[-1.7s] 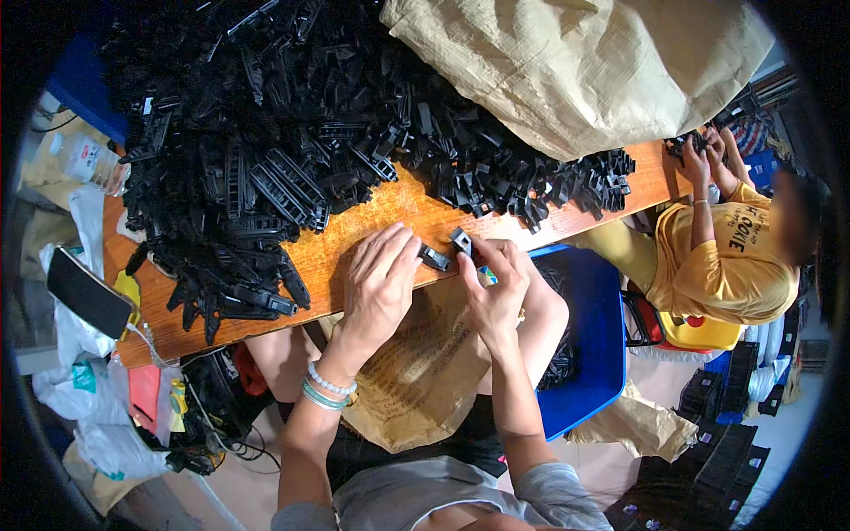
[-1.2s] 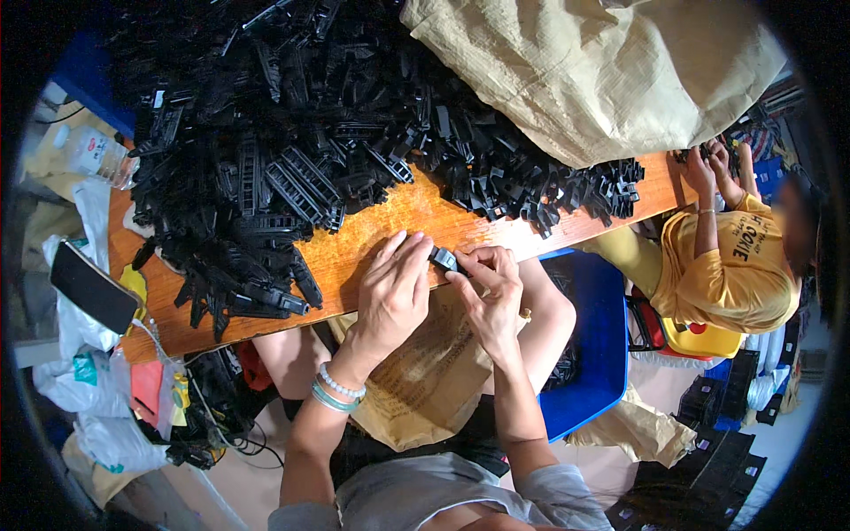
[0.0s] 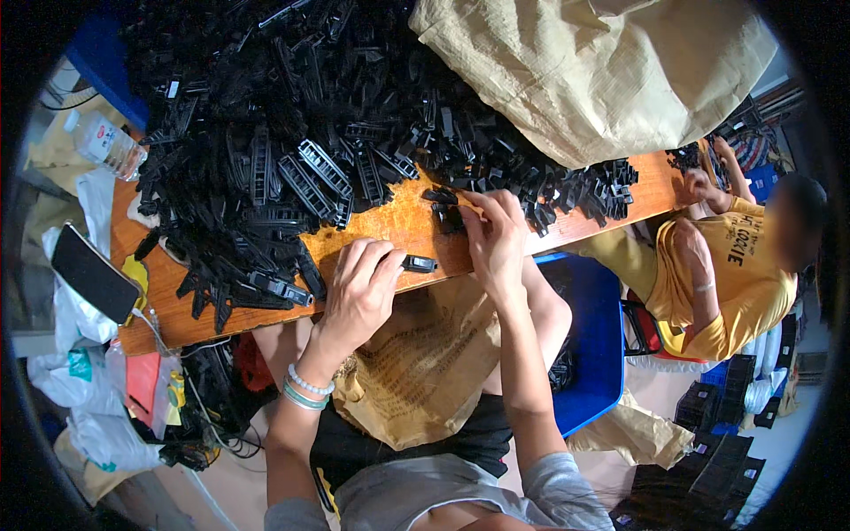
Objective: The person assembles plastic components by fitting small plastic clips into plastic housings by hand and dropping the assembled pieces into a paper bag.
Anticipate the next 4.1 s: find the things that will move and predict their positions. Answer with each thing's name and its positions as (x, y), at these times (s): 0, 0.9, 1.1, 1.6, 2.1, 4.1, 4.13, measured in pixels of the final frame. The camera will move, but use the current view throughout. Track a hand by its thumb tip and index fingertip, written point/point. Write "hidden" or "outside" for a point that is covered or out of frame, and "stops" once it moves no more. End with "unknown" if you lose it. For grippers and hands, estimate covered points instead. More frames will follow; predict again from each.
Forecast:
long black plastic housing: (410, 263) (413, 267) (414, 265) (416, 265) (428, 304) hidden hidden
small black plastic clip: hidden (460, 242) (430, 261) (437, 267) (439, 301) hidden hidden
left hand: (396, 271)/(399, 250) (397, 273)/(399, 251) (397, 272)/(399, 248) (396, 273)/(403, 249) (383, 237)/(387, 200) (398, 269)/(399, 251) (398, 267)/(400, 249)
right hand: (464, 211)/(468, 197) (471, 236)/(458, 229) (444, 256)/(432, 250) (441, 279)/(441, 256) (452, 292)/(448, 278) (468, 214)/(479, 191) (468, 214)/(479, 191)

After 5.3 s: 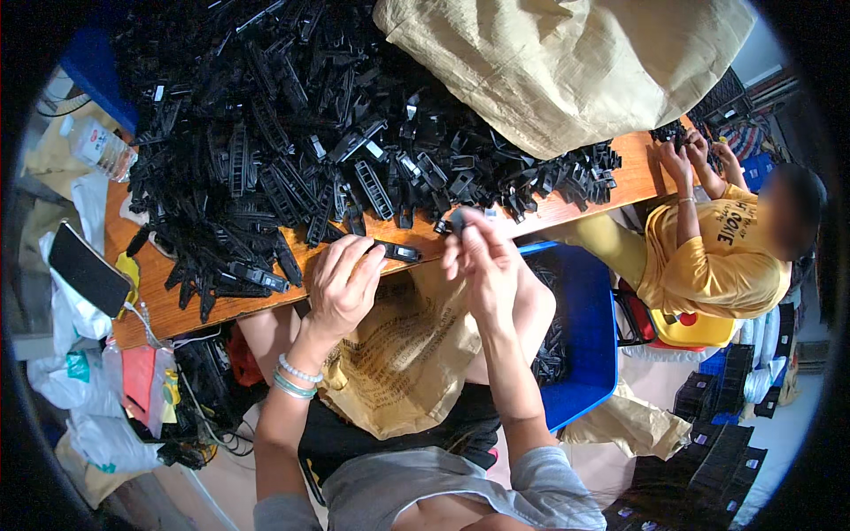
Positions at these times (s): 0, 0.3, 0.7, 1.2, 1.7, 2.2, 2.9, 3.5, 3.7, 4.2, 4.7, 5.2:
long black plastic housing: (393, 251) (398, 253) (400, 254) (392, 317) hidden hidden hidden hidden hidden hidden hidden hidden
small black plastic clip: (460, 219) (424, 247) (420, 258) (405, 316) hidden hidden hidden hidden hidden hidden hidden hidden
long black plastic housing: hidden hidden hidden (321, 227) (321, 227) (318, 234) (366, 250) (399, 259) (407, 259) (407, 257) (405, 277) hidden
small black plastic clip: hidden hidden (359, 228) (359, 228) (369, 248) (404, 247) (424, 230) (447, 247) (439, 257) (424, 265) (421, 280) hidden
left hand: (380, 262)/(378, 246) (379, 263)/(381, 246) (370, 265)/(377, 248) (336, 276)/(337, 259) (345, 260)/(347, 234) (324, 245)/(323, 229) (356, 278)/(360, 263) (382, 266)/(395, 242) (390, 264)/(398, 241) (388, 261)/(390, 245) (368, 258)/(376, 237) (372, 234)/(378, 206)
right hand: (466, 228)/(462, 205) (430, 261)/(422, 238) (421, 273)/(422, 248) (413, 307)/(406, 279) (377, 259)/(384, 245) (411, 248)/(406, 232) (430, 237)/(422, 216) (445, 262)/(450, 233) (440, 270)/(445, 244) (429, 276)/(436, 260) (428, 287)/(433, 272) (442, 240)/(437, 211)

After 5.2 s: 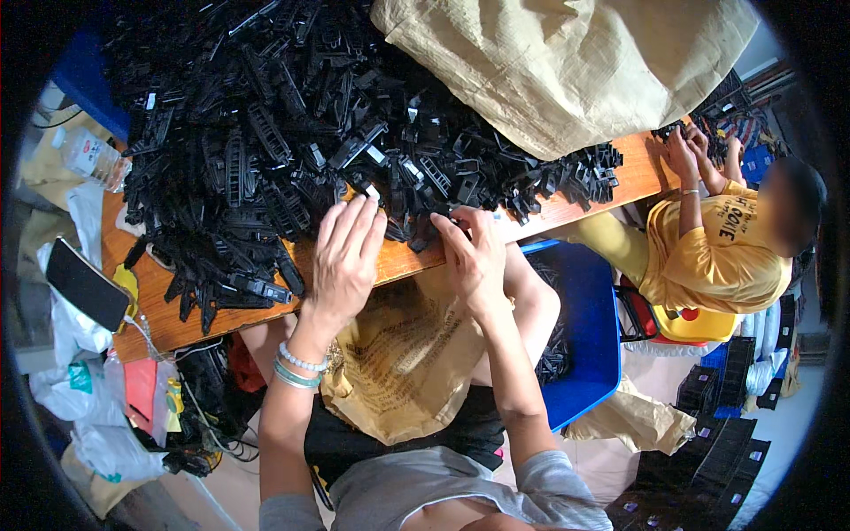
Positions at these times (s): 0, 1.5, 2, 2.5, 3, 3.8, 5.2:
long black plastic housing: (365, 206) (395, 266) hidden hidden hidden hidden hidden
small black plastic clip: (460, 226) (410, 274) hidden hidden hidden hidden hidden
long black plastic housing: hidden hidden hidden (381, 202) (368, 264) (371, 277) hidden
small black plastic clip: hidden (417, 231) (417, 231) (412, 240) (410, 258) (383, 274) hidden
long black plastic housing: hidden hidden hidden hidden (318, 229) (318, 229) (350, 263)
left hand: (373, 240)/(379, 212) (382, 277)/(390, 259) (374, 265)/(380, 250) (389, 198)/(374, 192) (355, 273)/(347, 259) (356, 287)/(359, 265) (398, 282)/(412, 252)
right hand: (444, 244)/(438, 215) (419, 291)/(422, 265) (425, 293)/(423, 274) (412, 252)/(413, 237) (408, 269)/(418, 246) (399, 286)/(390, 261) (464, 257)/(458, 244)

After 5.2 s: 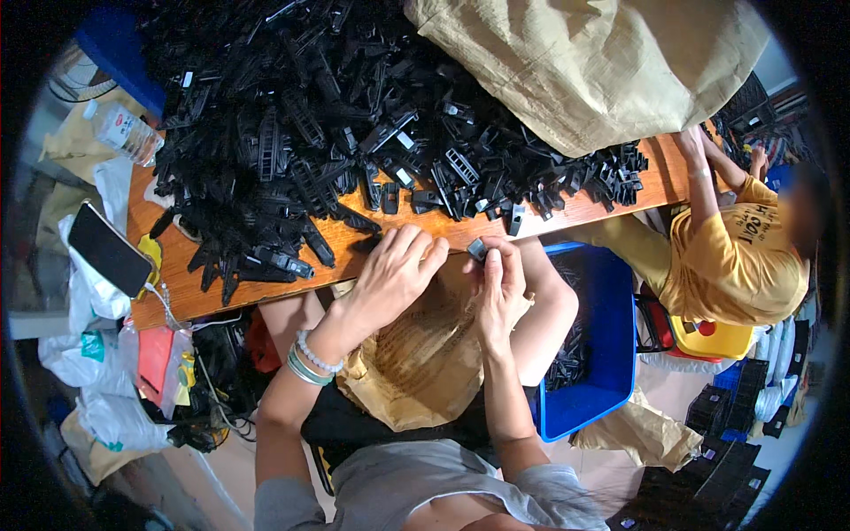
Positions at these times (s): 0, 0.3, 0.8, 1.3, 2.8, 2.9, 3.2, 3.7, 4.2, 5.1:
small black plastic clip: (478, 250) (468, 237) (443, 237) (405, 252) hidden hidden hidden hidden hidden hidden
long black plastic housing: (353, 218) (353, 218) (353, 218) (353, 218) (399, 241) (401, 241) (412, 240) (397, 297) hidden hidden
long black plastic housing: hidden hidden hidden hidden hidden hidden (370, 184) (370, 184) (380, 206) (400, 225)
small black plastic clip: (426, 199) (426, 199) (426, 199) (426, 199) (426, 199) (426, 199) (426, 199) (426, 199) (434, 229) (411, 230)
left hand: (422, 266)/(439, 237) (406, 267)/(419, 251) (381, 269)/(392, 247) (375, 255)/(376, 239) (387, 253)/(389, 234) (388, 251)/(390, 232) (397, 252)/(401, 232) (380, 224)/(377, 196) (384, 243)/(384, 226) (390, 242)/(393, 215)
right hand: (489, 246)/(484, 233) (468, 247)/(471, 224) (444, 247)/(451, 228) (414, 263)/(417, 240) (435, 242)/(447, 223) (437, 248)/(445, 229) (438, 253)/(440, 231) (426, 241)/(432, 225) (433, 234)/(441, 217) (421, 253)/(429, 229)

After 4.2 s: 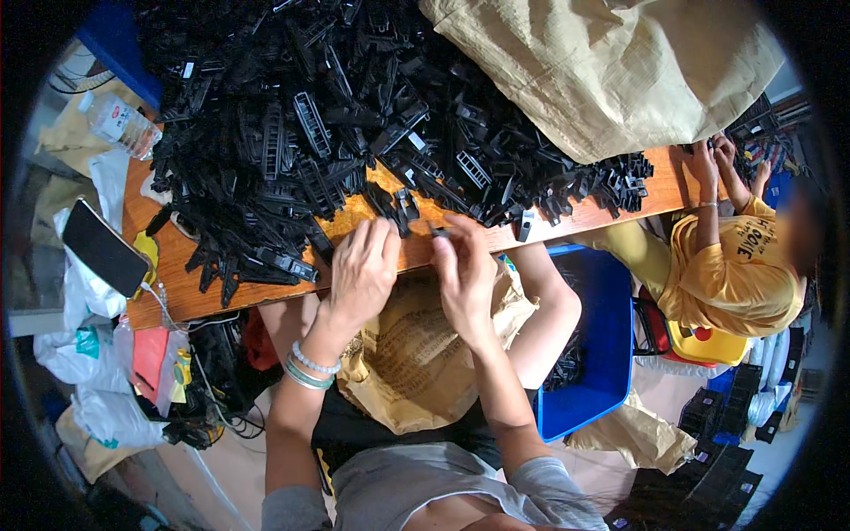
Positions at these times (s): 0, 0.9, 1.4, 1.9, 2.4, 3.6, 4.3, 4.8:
long black plastic housing: (385, 208) (406, 229) (394, 309) hidden hidden hidden hidden hidden
small black plastic clip: (442, 235) (415, 233) hidden hidden hidden hidden hidden hidden
long black plastic housing: hidden hidden hidden (414, 228) (421, 249) hidden hidden hidden
small black plastic clip: (406, 204) (406, 204) (406, 204) (469, 233) (441, 252) hidden hidden hidden
long black plastic housing: hidden hidden hidden hidden hidden (339, 247) (400, 246) (422, 314)
small black plastic clip: (523, 226) (523, 226) (523, 226) (523, 226) (523, 226) (533, 229) (419, 248) hidden
left hand: (387, 245)/(388, 228) (394, 245)/(398, 218) (377, 204)/(369, 189) (402, 236)/(397, 220) (398, 250)/(402, 229) (372, 236)/(364, 223) (380, 256)/(382, 242) (384, 248)/(402, 212)
right hand: (438, 237)/(446, 220) (424, 256)/(433, 232) (428, 259)/(429, 240) (473, 238)/(478, 221) (443, 270)/(448, 243) (525, 237)/(537, 227) (421, 263)/(426, 242) (454, 294)/(455, 278)

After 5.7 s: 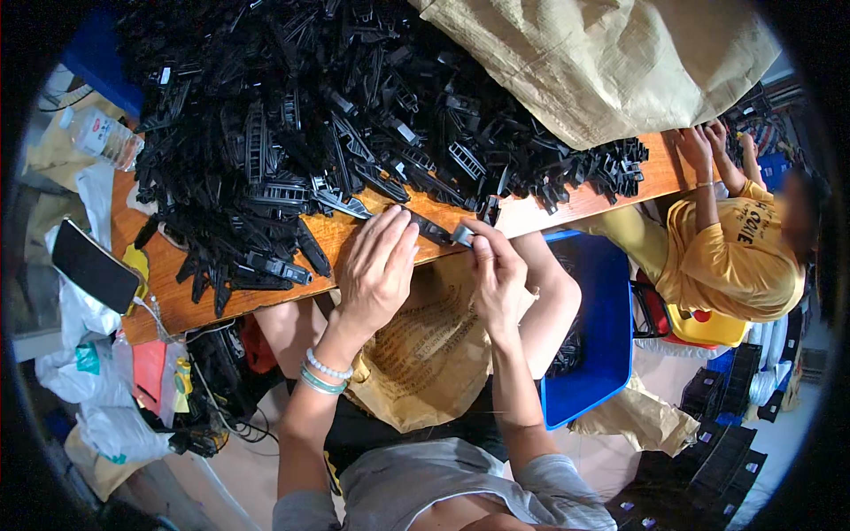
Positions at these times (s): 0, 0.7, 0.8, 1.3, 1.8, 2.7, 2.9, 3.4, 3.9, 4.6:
small black plastic clip: (464, 235) (433, 234) (435, 239) hidden hidden hidden hidden hidden hidden hidden
long black plastic housing: (382, 186) (382, 186) (382, 186) (389, 175) (422, 211) (425, 240) (422, 282) hidden hidden hidden
small black plastic clip: (489, 210) (489, 210) (489, 210) (499, 215) (512, 220) (438, 242) (431, 283) hidden hidden hidden
long black plastic housing: hidden hidden hidden hidden (451, 200) (451, 200) (451, 200) (449, 210) (423, 237) (435, 238)
small black plastic clip: hidden hidden hidden hidden hidden hidden hidden (490, 210) (474, 216) (456, 238)
left hand: (407, 242)/(410, 218) (407, 243)/(413, 215) (400, 239)/(407, 214) (404, 195)/(403, 179) (422, 224)/(421, 204) (412, 249)/(420, 228) (410, 232)/(419, 218) (440, 226)/(446, 211) (420, 244)/(420, 225) (410, 247)/(412, 232)
right hand: (470, 237)/(463, 221) (439, 245)/(444, 227) (444, 254)/(450, 233) (478, 216)/(502, 210) (511, 224)/(518, 215) (447, 255)/(448, 237) (444, 288)/(440, 263) (471, 194)/(485, 192) (469, 224)/(479, 204) (463, 251)/(462, 227)

